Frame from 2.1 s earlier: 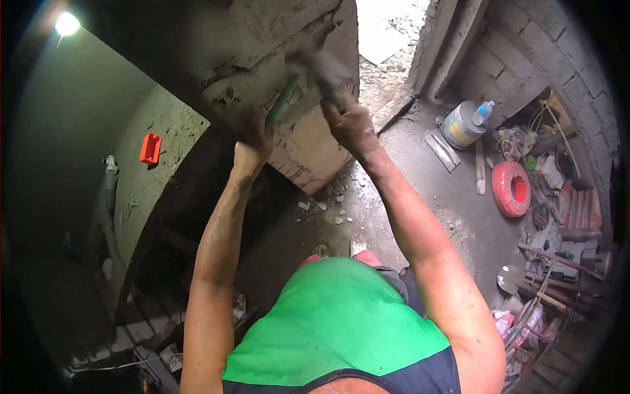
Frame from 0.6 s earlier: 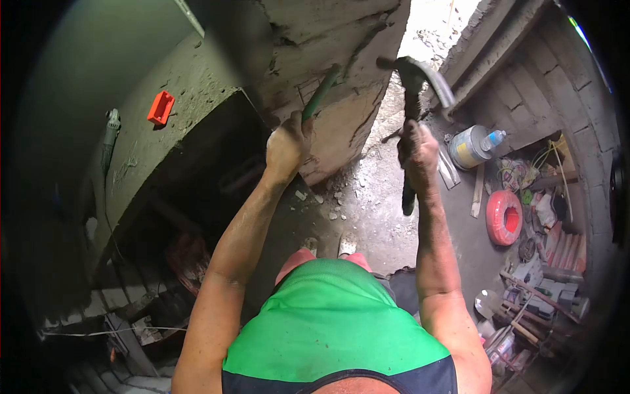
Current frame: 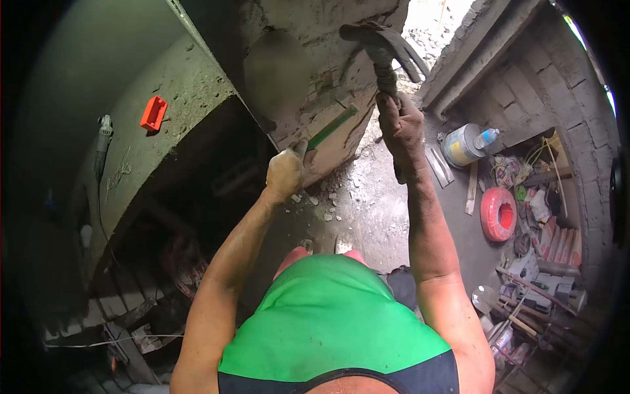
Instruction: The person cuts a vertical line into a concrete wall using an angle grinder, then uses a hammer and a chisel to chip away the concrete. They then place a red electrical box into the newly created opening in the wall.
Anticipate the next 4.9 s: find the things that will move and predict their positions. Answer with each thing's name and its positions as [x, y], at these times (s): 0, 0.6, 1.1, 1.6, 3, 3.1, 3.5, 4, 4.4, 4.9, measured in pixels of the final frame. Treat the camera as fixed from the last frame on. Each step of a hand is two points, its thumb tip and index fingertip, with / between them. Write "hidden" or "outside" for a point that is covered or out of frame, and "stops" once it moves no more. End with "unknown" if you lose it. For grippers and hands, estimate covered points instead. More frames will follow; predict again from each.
claw hammer: [386, 74] [387, 91] [389, 115] [403, 135] [406, 91] [393, 97] [405, 81] [398, 95] [396, 102] [396, 78]
green-handled chisel: [328, 130] [320, 97] [321, 98] [329, 120] [319, 107] [319, 105] [321, 103] [324, 120] [312, 106] [324, 104]
left hand: [311, 147]/[302, 140] [318, 122]/[307, 124] [315, 122]/[307, 123] [326, 145]/[316, 145] [314, 131]/[302, 131] [314, 128]/[303, 128] [317, 123]/[307, 125] [310, 141]/[300, 137] [312, 133]/[302, 135] [329, 124]/[325, 137]
right hand: [380, 97]/[381, 104] [376, 109]/[380, 108] [387, 130]/[389, 141] [400, 148]/[398, 164] [397, 109]/[393, 119] [378, 115]/[377, 121] [395, 99]/[390, 113] [394, 111]/[390, 125] [389, 122]/[386, 132] [390, 100]/[389, 108]

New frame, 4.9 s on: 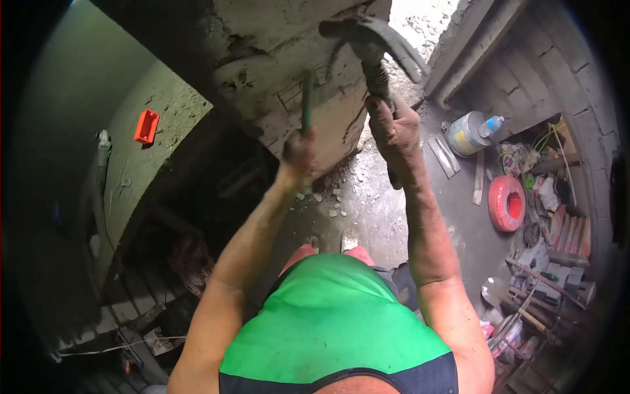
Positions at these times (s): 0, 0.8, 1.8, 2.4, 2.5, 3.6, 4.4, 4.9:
claw hammer: [375, 74] [372, 120] [365, 122] [395, 127] [349, 121] [353, 101] [416, 282] [412, 284]
green-handled chisel: [306, 106] [292, 126] [315, 148] [295, 113] [293, 116] [299, 105] [525, 225] [372, 183]
left hand: [313, 127]/[310, 141] [275, 153]/[273, 149] [299, 165]/[290, 164] [289, 137]/[275, 141] [289, 136]/[276, 141] [301, 121]/[287, 125] [502, 280]/[497, 254] [355, 202]/[353, 189]
right hand: [368, 100]/[371, 107] [380, 144]/[366, 155] [354, 160]/[358, 161] [377, 161]/[371, 161] [350, 145]/[352, 148] [357, 122]/[362, 126] [420, 288]/[420, 298] [412, 290]/[406, 303]

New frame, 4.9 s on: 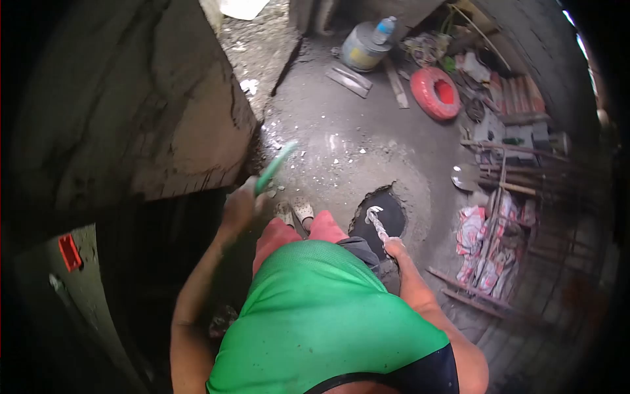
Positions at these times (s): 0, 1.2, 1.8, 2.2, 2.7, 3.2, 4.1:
claw hammer: [379, 227] [397, 199] [387, 282] [392, 223] [391, 217] [398, 169] [333, 61]
green-handled chisel: [273, 168] [253, 178] [247, 143] [254, 161] [245, 156] [244, 156] [193, 159]
left hand: [266, 200]/[257, 186] [254, 194]/[245, 195] [247, 159]/[238, 159] [251, 176]/[243, 175] [246, 170]/[236, 170] [249, 165]/[239, 172] [212, 170]/[212, 181]
right hand: [382, 233]/[384, 247] [393, 212]/[397, 219] [379, 267]/[378, 273] [388, 233]/[390, 240] [390, 228]/[393, 235] [375, 162]/[380, 168] [341, 62]/[352, 74]

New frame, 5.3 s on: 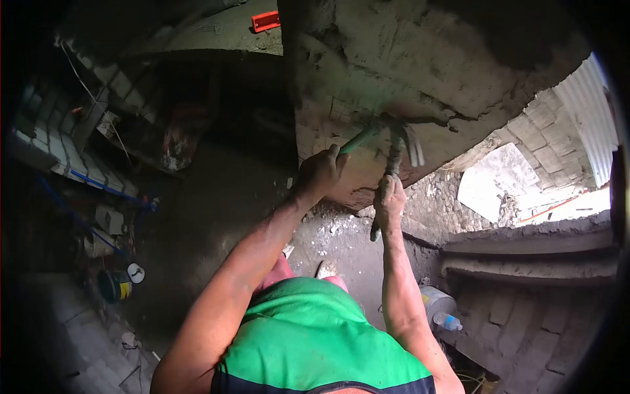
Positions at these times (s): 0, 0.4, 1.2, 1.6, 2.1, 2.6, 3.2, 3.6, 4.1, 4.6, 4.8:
claw hammer: [395, 156] [426, 179] [380, 166] [402, 198] [416, 174] [395, 143] [424, 142] [401, 120] [394, 109] [409, 110] [369, 129]
green-handled chisel: [353, 144] [355, 142] [349, 142] [348, 150] [331, 130] [331, 128] [328, 130] [332, 118] [335, 118] [333, 120] [332, 125]
left hand: [347, 157]/[336, 157] [343, 158]/[333, 155] [343, 154]/[333, 150] [335, 162]/[323, 162] [325, 147]/[312, 151] [325, 145]/[315, 150] [328, 141]/[322, 160] [326, 135]/[321, 143] [328, 138]/[321, 143] stops
right hand: [388, 176]/[383, 185] [414, 207]/[400, 205] [367, 190]/[371, 193] [395, 218]/[386, 228] [399, 196]/[394, 196] [370, 170]/[384, 166] [417, 169]/[413, 172] [393, 151]/[396, 154] [374, 141]/[386, 143] [373, 149]/[384, 143] [377, 155]/[396, 160]

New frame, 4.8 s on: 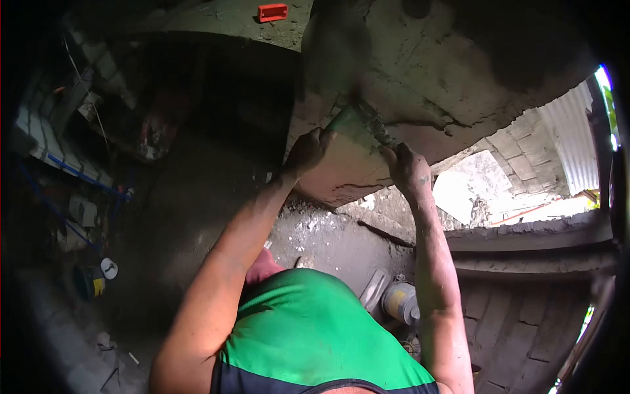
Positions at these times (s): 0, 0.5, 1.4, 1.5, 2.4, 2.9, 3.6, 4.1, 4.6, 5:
claw hammer: [375, 126] [424, 153] [435, 97] [378, 124] [388, 126] [383, 124] [394, 147] [432, 172] [386, 152] [380, 155]
green-handled chisel: [338, 120] [336, 118] [339, 115] [338, 115] [339, 114] [338, 115] [345, 171] [351, 132] stops
left hand: [333, 135]/[323, 139] [331, 137]/[322, 145] [332, 130]/[317, 131] [332, 137]/[317, 136] [332, 128]/[322, 142] [333, 131]/[321, 144] [334, 176]/[323, 176] [346, 146]/[330, 151] stops
right hand: [382, 151]/[397, 157] [421, 177]/[417, 188] [415, 131]/[412, 135] [385, 146]/[391, 148] [392, 139]/[398, 144] [386, 143]/[397, 148] [393, 168]/[399, 174] [423, 191]/[411, 199] [379, 166]/[375, 172] [382, 173]/[373, 182]

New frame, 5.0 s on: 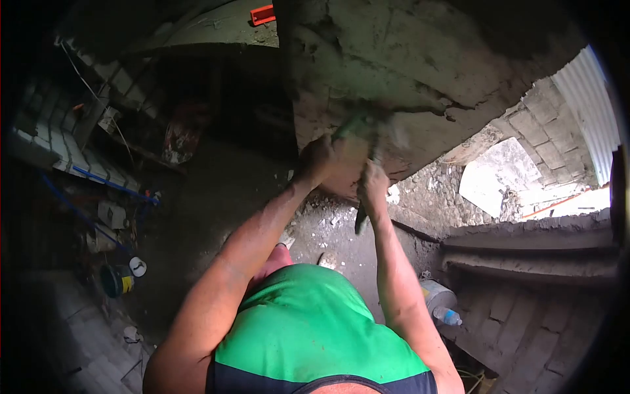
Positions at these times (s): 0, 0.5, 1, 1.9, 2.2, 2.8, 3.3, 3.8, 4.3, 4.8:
claw hammer: [377, 148] [411, 179] [410, 169] [359, 127] [388, 154] [380, 149] [393, 166] [410, 167] [390, 133] [382, 157]
green-handled chisel: [346, 128] [344, 161] [331, 121] [323, 111] [333, 142] [316, 112] [353, 141] [335, 119] [339, 116] [329, 137]
left hand: [343, 142]/[330, 147] [331, 173]/[320, 171] [322, 136]/[310, 135] [320, 127]/[318, 133] [328, 162]/[319, 169] [310, 127]/[306, 131] [334, 152]/[330, 166] [334, 132]/[318, 137] [338, 133]/[326, 141] [326, 153]/[315, 159]
right hand: [379, 168]/[372, 177] [404, 200]/[391, 213] [404, 195]/[390, 204] [361, 153]/[371, 150] [379, 175]/[382, 185] [367, 178]/[379, 176] [384, 185]/[384, 192] [400, 192]/[395, 199] [382, 155]/[376, 165] [376, 176]/[373, 190]

